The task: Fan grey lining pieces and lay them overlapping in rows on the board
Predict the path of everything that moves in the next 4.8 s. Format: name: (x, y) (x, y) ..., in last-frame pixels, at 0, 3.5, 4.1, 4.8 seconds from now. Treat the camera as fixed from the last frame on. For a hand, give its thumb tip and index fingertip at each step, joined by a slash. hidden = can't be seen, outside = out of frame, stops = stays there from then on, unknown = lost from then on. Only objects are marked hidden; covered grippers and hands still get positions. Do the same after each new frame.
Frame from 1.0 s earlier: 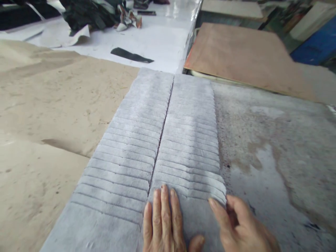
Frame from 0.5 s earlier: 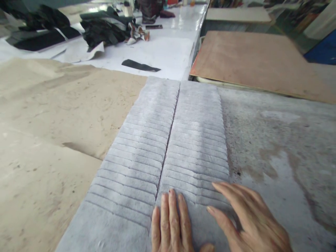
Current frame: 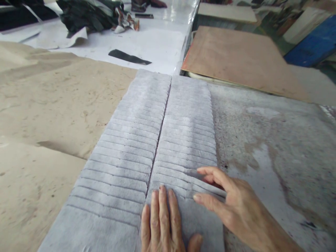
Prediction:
left hand: (198, 229)/(171, 194) (193, 227)/(176, 194) (212, 243)/(188, 197) (196, 229)/(188, 197)
right hand: (199, 190)/(199, 181) (216, 206)/(231, 233) (213, 207)/(227, 229) (181, 221)/(177, 181)

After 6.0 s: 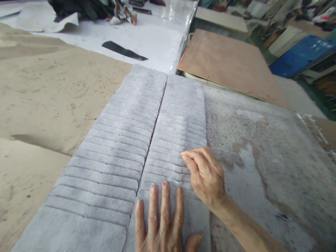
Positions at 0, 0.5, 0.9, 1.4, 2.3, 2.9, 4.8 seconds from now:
left hand: (188, 223)/(180, 192) (182, 223)/(174, 190) (180, 223)/(175, 191) (183, 220)/(176, 192) outside/(165, 228) outside/(167, 230) unknown
right hand: (189, 158)/(183, 157) (178, 201)/(172, 180) (178, 202)/(173, 177) (175, 202)/(172, 174) (171, 202)/(174, 173) (194, 216)/(195, 214) unknown

